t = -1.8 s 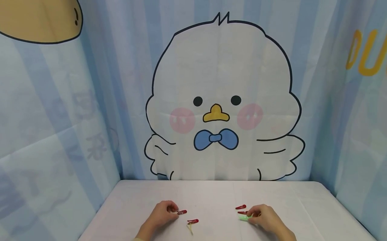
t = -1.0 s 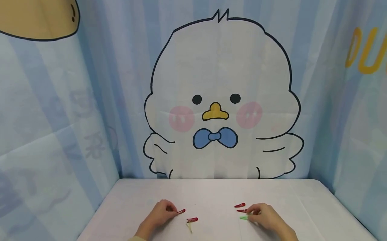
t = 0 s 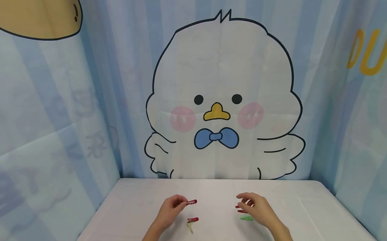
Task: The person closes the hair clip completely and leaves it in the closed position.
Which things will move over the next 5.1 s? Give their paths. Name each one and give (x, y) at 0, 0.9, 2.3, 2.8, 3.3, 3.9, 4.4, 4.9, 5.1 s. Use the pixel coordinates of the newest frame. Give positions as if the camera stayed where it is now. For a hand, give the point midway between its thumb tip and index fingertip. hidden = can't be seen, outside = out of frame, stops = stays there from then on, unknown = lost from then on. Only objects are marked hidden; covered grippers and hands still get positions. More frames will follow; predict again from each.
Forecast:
red snap hair clip: (191, 202) (206, 202) (211, 209) (212, 212) (212, 211) (212, 211) (220, 209) (225, 208) (228, 208)
left hand: (189, 201) (202, 199) (209, 207) (208, 209) (209, 209) (208, 208) (197, 204) (192, 205) (190, 206)
right hand: (238, 200) (221, 200) (215, 208) (216, 209) (215, 209) (212, 210) (222, 208) (227, 208) (230, 208)

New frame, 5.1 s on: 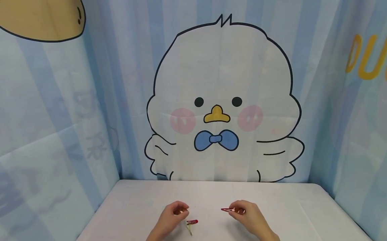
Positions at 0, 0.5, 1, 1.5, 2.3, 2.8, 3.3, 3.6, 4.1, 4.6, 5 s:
red snap hair clip: (227, 210) (235, 213) (242, 218) (247, 226) stops
red snap hair clip: (192, 222) (192, 222) (192, 222) (193, 222) (192, 216) (191, 209) (196, 207) (199, 209) (209, 213) (212, 214) (212, 215)
left hand: (190, 208) (188, 214) (189, 218) (189, 219) (188, 213) (188, 208) (193, 206) (196, 207) (204, 210) (206, 212) (208, 212)
right hand: (230, 210) (236, 213) (243, 218) (248, 224) (249, 220) (246, 212) (239, 209) (235, 207) (222, 207) (217, 211) (216, 212)

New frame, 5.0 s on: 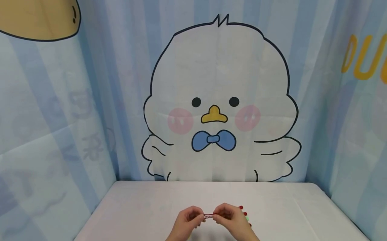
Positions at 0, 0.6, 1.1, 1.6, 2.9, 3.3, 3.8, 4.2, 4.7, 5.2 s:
red snap hair clip: (209, 216) (208, 214) (207, 215) (208, 214) (208, 214) (215, 210) (227, 210) (234, 214) (241, 223) (245, 231)
left hand: (205, 212) (205, 212) (203, 214) (203, 213) (201, 209) (194, 205) (187, 209) (186, 215) (187, 220) (186, 221)
right hand: (214, 212) (213, 211) (212, 213) (211, 213) (211, 212) (219, 209) (230, 209) (237, 213) (244, 221) (248, 228)

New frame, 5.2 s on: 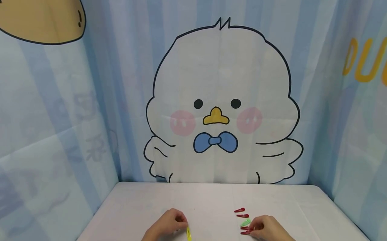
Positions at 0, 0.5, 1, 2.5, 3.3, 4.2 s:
yellow snap hair clip: (189, 233) (190, 220) (195, 212) (207, 217) stops
left hand: (188, 223) (187, 211) (192, 204) (202, 212) (204, 213) (203, 216)
right hand: (250, 230) (249, 225) (239, 215) (213, 215) stops

